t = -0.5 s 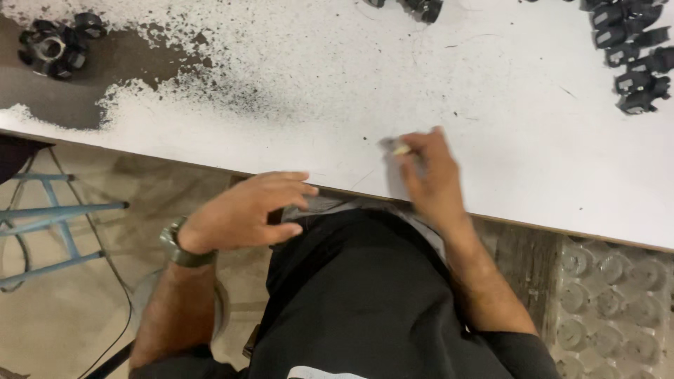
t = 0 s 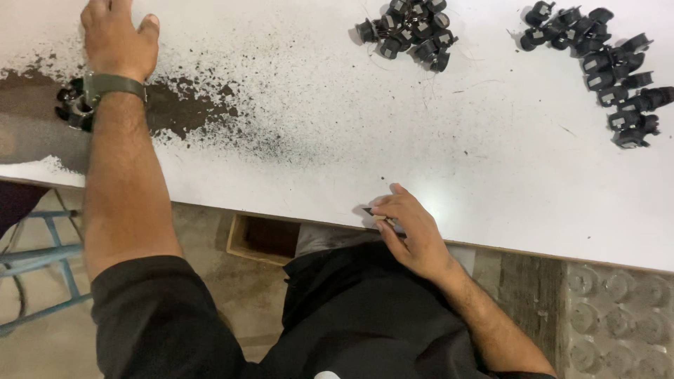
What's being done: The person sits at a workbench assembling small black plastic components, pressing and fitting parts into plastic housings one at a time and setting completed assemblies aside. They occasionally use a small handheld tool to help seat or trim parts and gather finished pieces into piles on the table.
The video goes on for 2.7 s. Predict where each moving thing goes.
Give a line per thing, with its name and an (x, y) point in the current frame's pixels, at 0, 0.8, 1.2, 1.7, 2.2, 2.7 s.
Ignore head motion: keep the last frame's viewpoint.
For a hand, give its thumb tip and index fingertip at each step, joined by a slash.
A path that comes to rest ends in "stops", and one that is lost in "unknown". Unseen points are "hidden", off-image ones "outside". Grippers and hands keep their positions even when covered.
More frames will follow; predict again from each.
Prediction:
small blade tool: (379, 216) (525, 226) (487, 224) (465, 224) (461, 258) (456, 261)
small black plastic bobbin: hidden (436, 206) (430, 212) (452, 242) stops
left hand: (164, 14)/outside (430, 195)/(430, 153) (427, 225)/(433, 200) (436, 246)/(450, 232) (439, 249)/(439, 243) (438, 248)/(440, 250)
right hand: (380, 222)/(377, 211) (528, 236)/(535, 228) (482, 246)/(482, 234) (442, 255)/(457, 232) (454, 263)/(466, 258) (449, 262)/(459, 259)

